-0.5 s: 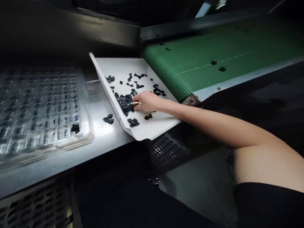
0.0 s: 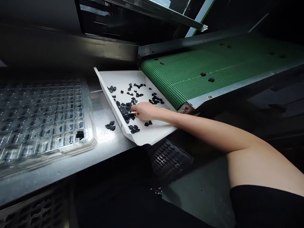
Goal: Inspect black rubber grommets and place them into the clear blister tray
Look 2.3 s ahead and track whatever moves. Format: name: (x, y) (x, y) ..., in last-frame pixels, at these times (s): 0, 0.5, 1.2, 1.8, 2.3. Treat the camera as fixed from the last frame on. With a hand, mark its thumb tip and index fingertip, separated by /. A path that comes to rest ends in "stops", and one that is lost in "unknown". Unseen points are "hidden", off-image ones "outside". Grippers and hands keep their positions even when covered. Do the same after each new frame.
small trimming knife with cream handle: (133, 113) (154, 92) (158, 57) (154, 51) (150, 49)
black rubber grommet: (162, 63) (162, 63) (157, 61) (155, 60) (152, 59)
right hand: (136, 115)/(135, 114) (141, 97)/(138, 90) (156, 54)/(164, 59) (150, 56)/(156, 56) (146, 50)/(158, 55)

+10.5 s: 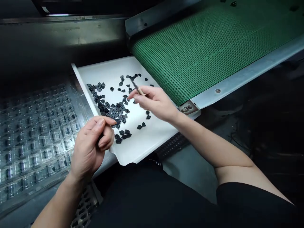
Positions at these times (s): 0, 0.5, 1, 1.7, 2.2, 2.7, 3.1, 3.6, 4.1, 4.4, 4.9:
small trimming knife with cream handle: (138, 89) (163, 92) (168, 109) (215, 133) (206, 130) (202, 130) (198, 132) (198, 132) (198, 130) stops
left hand: (105, 118)/(114, 122) (102, 122)/(108, 120) (113, 109)/(120, 108) (146, 92)/(148, 93) (160, 104)/(155, 103) (160, 97)/(162, 102) (149, 120)/(152, 125) (119, 98)/(120, 101) (122, 111)/(126, 115) (131, 112)/(134, 115) (140, 118)/(146, 123)
right hand: (134, 97)/(129, 100) (148, 97)/(148, 98) (170, 109)/(163, 109) (199, 131)/(200, 122) (192, 129)/(192, 121) (190, 129)/(186, 122) (188, 131)/(183, 125) (188, 129)/(182, 125) (188, 128)/(182, 123) (186, 127)/(181, 122) (186, 127)/(180, 122)

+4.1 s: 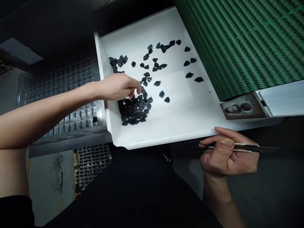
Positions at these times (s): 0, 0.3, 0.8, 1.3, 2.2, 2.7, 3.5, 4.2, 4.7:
small trimming knife with cream handle: (241, 148) (239, 144) (238, 144) (238, 144) (233, 143) (263, 139) (107, 107) hidden hidden
handful of black rubber grommets: (133, 114) (133, 114) (133, 114) (134, 121) (139, 101) (120, 90) (79, 104) (76, 98) (72, 90)
black rubber grommet: hidden hidden hidden hidden hidden hidden (95, 91) (92, 74) (100, 77)
left hand: (132, 91)/(139, 97) (145, 95)/(150, 99) (152, 104)/(160, 111) (137, 124)/(131, 124) (152, 96)/(142, 103) (130, 74)/(135, 85) (89, 79)/(99, 96) (79, 75)/(104, 81) (91, 70)/(108, 82)
right hand: (222, 137)/(216, 127) (219, 135)/(214, 125) (218, 135)/(213, 124) (217, 134)/(213, 124) (225, 137)/(217, 126) (222, 129)/(212, 114) (107, 96)/(92, 96) unknown

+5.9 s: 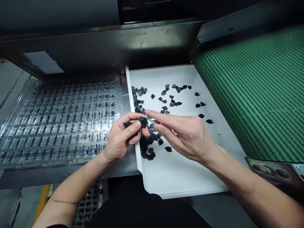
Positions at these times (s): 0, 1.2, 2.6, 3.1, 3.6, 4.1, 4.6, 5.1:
small trimming knife with cream handle: (153, 122) (149, 123) (149, 126) (150, 126) (153, 125) (161, 126) (163, 121) (159, 124)
handful of black rubber grommets: (129, 126) (129, 126) (129, 126) (128, 126) (128, 126) (131, 129) (128, 128) (96, 155)
black rubber grommet: (143, 122) (142, 122) (142, 123) (142, 124) (142, 125) (146, 131) (143, 127) (107, 149)
left hand: (142, 121)/(145, 119) (139, 121)/(144, 122) (139, 122)/(142, 124) (139, 122)/(141, 124) (139, 122)/(143, 123) (144, 131)/(147, 128) (141, 126)/(147, 124) (107, 151)/(111, 143)
right hand: (157, 126)/(149, 111) (155, 127)/(146, 113) (155, 129)/(144, 115) (155, 129)/(144, 116) (156, 127)/(147, 112) (154, 125)/(147, 122) (154, 123)/(150, 118) (150, 126)/(148, 121)

